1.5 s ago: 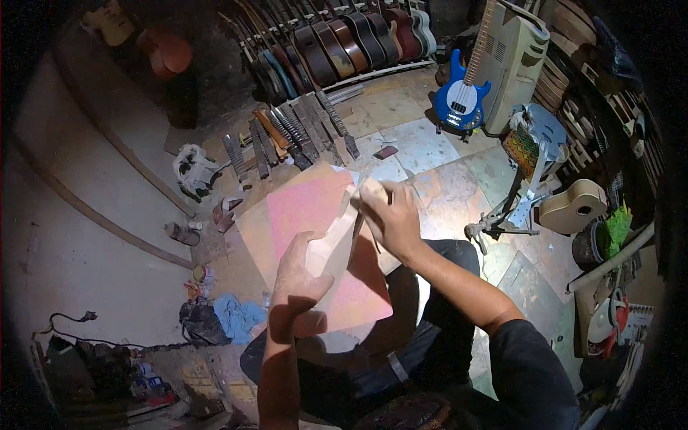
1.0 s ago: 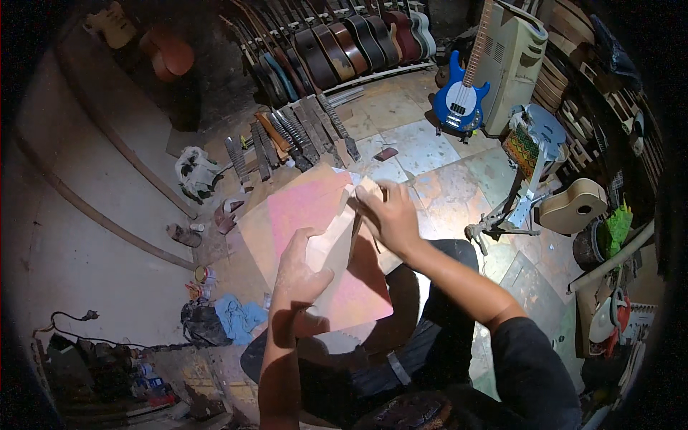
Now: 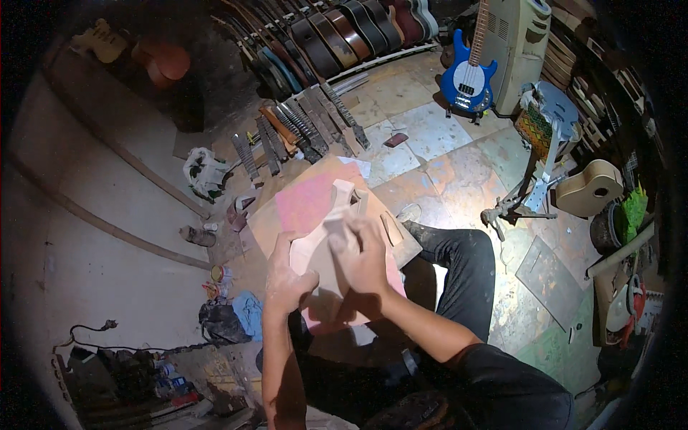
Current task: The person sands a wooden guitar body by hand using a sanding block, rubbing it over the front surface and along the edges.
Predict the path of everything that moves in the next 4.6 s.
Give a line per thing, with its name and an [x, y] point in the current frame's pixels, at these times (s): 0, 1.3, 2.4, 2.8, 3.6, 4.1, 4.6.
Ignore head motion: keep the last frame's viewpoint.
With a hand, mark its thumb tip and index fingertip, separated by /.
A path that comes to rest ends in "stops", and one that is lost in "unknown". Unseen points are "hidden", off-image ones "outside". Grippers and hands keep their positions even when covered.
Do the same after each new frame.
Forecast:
unfinished wooden guitar body: [326, 261] [320, 252] [315, 259] [338, 270] [344, 275] [314, 273] [300, 272]
wooden sanding block: [344, 232] [385, 276] [347, 217] [354, 216] [361, 210] [401, 219] [379, 276]
piece of dark sandpaper: [337, 229] [380, 276] [340, 223] [347, 221] [354, 217] [386, 200] [368, 267]
left hand: [314, 276]/[302, 239] [285, 219]/[264, 228] [318, 285]/[293, 272] [354, 271]/[327, 245] [359, 278]/[336, 250] [326, 280]/[296, 254] [307, 291]/[300, 274]
right hand: [335, 241]/[342, 218] [379, 280]/[386, 265] [348, 235]/[352, 201] [357, 236]/[352, 208] [362, 233]/[360, 202] [400, 191]/[381, 202] [371, 265]/[378, 266]

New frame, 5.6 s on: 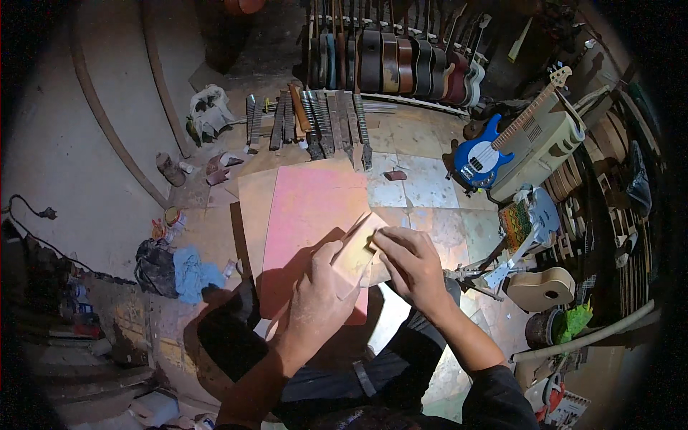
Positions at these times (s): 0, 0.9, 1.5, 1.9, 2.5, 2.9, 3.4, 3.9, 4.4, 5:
unfinished wooden guitar body: [339, 269] [345, 274] [349, 275] [349, 278] [350, 276] [347, 274] [349, 272] [345, 278] [343, 285] [337, 287]
piece of dark sandpaper: [375, 241] [380, 263] [384, 253] [371, 278] [384, 256] [367, 267] [395, 247] [365, 272] [388, 251] [359, 289]
left hand: [356, 279]/[331, 245] [368, 291]/[345, 255] [369, 297]/[351, 253] [366, 297]/[349, 260] [366, 294]/[350, 258] [364, 287]/[351, 254] [349, 287]/[349, 260] [361, 294]/[341, 265] [374, 306]/[352, 283] [375, 308]/[346, 270]
right hand: [384, 258]/[378, 235] [386, 281]/[378, 254] [387, 281]/[377, 255] [387, 291]/[375, 266] [394, 280]/[382, 249] [375, 294]/[364, 263] [407, 270]/[405, 240] [369, 299]/[362, 274] [392, 269]/[387, 244] [372, 316]/[359, 289]

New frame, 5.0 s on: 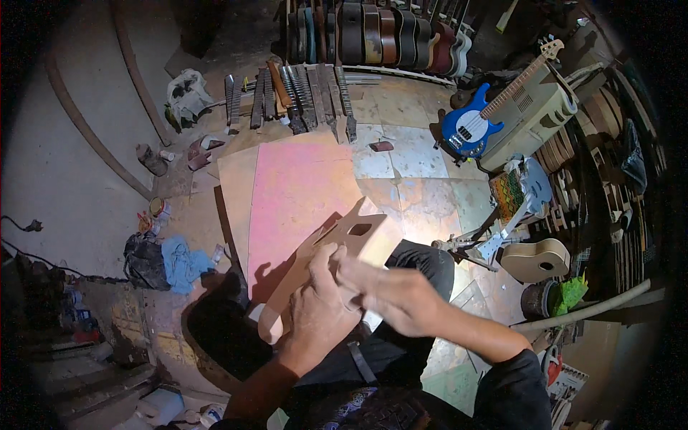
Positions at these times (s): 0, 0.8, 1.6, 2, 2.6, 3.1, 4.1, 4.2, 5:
unfinished wooden guitar body: [323, 267] [330, 246] [307, 226] [301, 231] [309, 243] [309, 250] [279, 253] [282, 257] [302, 285]
piece of dark sandpaper: [346, 269] [340, 242] [310, 224] [298, 226] [337, 193] [335, 211] [341, 202] [331, 213] [351, 240]
left hand: [365, 287]/[331, 248] [339, 256]/[317, 226] [317, 248]/[289, 216] [308, 253]/[275, 219] [318, 262]/[292, 233] [307, 272]/[291, 247] [265, 294]/[248, 269] [268, 296]/[249, 270] [313, 331]/[314, 323]
right hand: [362, 297]/[346, 269] [353, 279]/[340, 244] [321, 253]/[314, 217] [311, 256]/[292, 223] [347, 229]/[330, 197] [361, 233]/[338, 204] [340, 226]/[333, 207] [332, 237]/[322, 217] [371, 255]/[349, 239]

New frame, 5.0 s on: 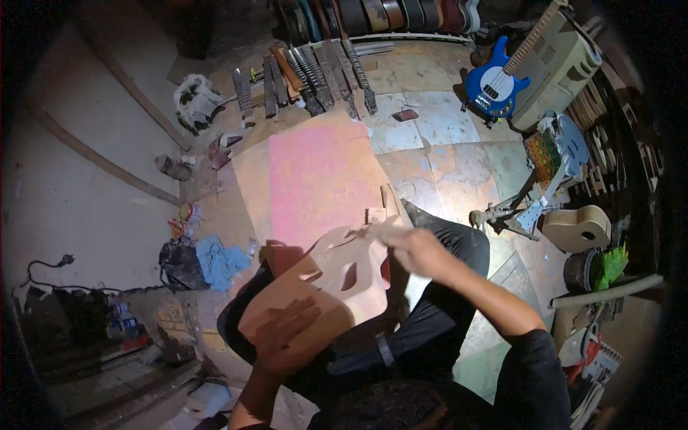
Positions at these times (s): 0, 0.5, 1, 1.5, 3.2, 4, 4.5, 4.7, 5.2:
unfinished wooden guitar body: [317, 290] [323, 294] [327, 292] [285, 258] [296, 232] [284, 240] [289, 241] [296, 241] [284, 239]
piece of dark sandpaper: [373, 231] [362, 259] [410, 211] [363, 184] [351, 207] [353, 201] [335, 188] [360, 169] [328, 187]
left hand: [331, 336]/[329, 331] [347, 338]/[350, 336] [328, 335]/[325, 331] [252, 291]/[245, 286] [248, 253]/[256, 232] [254, 276]/[247, 267] [271, 284]/[262, 272] [281, 275]/[271, 257] [271, 267]/[258, 255]
right hand: [397, 246]/[370, 230] [406, 278]/[375, 256] [429, 229]/[411, 208] [358, 206]/[352, 194] [347, 218]/[345, 193] [354, 212]/[346, 196] [348, 216]/[336, 180] [368, 193]/[360, 166] [337, 218]/[326, 187]

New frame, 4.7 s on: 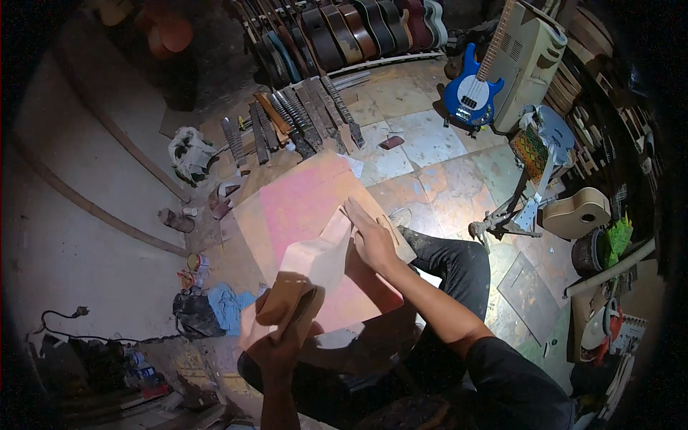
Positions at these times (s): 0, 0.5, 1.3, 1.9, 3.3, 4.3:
unfinished wooden guitar body: [298, 285] [287, 284] [289, 291] [309, 290] [313, 296] [315, 292]
piece of dark sandpaper: [348, 209] [321, 231] [323, 234] [359, 216] [355, 222] [349, 246]
left hand: [289, 316]/[277, 302] [279, 311]/[266, 301] [278, 320]/[267, 313] [300, 335]/[296, 333] [303, 338]/[299, 334] [307, 335]/[304, 330]
right hand: [359, 230]/[348, 206] [333, 258]/[319, 231] [342, 259]/[320, 235] [372, 232]/[355, 208] [379, 249]/[356, 230] [366, 262]/[348, 241]

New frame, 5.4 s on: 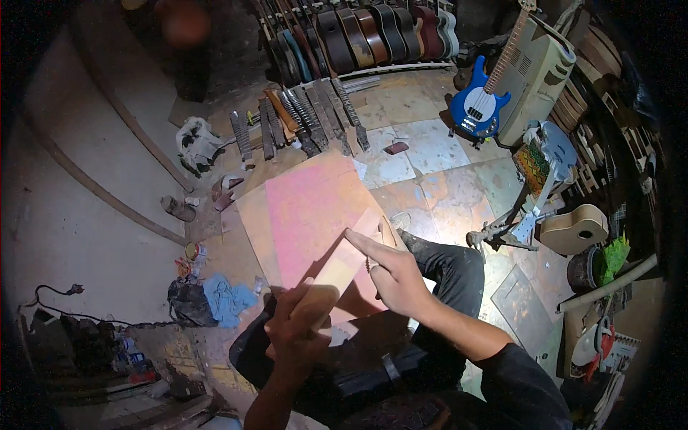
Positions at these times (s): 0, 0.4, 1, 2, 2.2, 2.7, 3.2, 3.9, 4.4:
unfinished wooden guitar body: [325, 285] [332, 281] [338, 280] [338, 284] [323, 288] [325, 284] [333, 282] [319, 284] [301, 270]
piece of dark sandpaper: [351, 235] [371, 222] [376, 219] [372, 242] [367, 255] [349, 271] [375, 241] [387, 208] [356, 236]
left hand: [323, 322]/[326, 301] [347, 279]/[327, 253] [364, 274]/[343, 234] [354, 286]/[329, 248] [342, 283]/[311, 245] [353, 281]/[324, 231] [360, 280]/[334, 232] [325, 293]/[291, 252] [302, 276]/[317, 260]
right hand: [380, 265]/[351, 232] [394, 256]/[370, 224] [403, 247]/[377, 214] [395, 275]/[365, 240] [397, 288]/[361, 257] [381, 311]/[346, 270] [395, 275]/[369, 232] [406, 246]/[395, 209] [351, 250]/[355, 235]

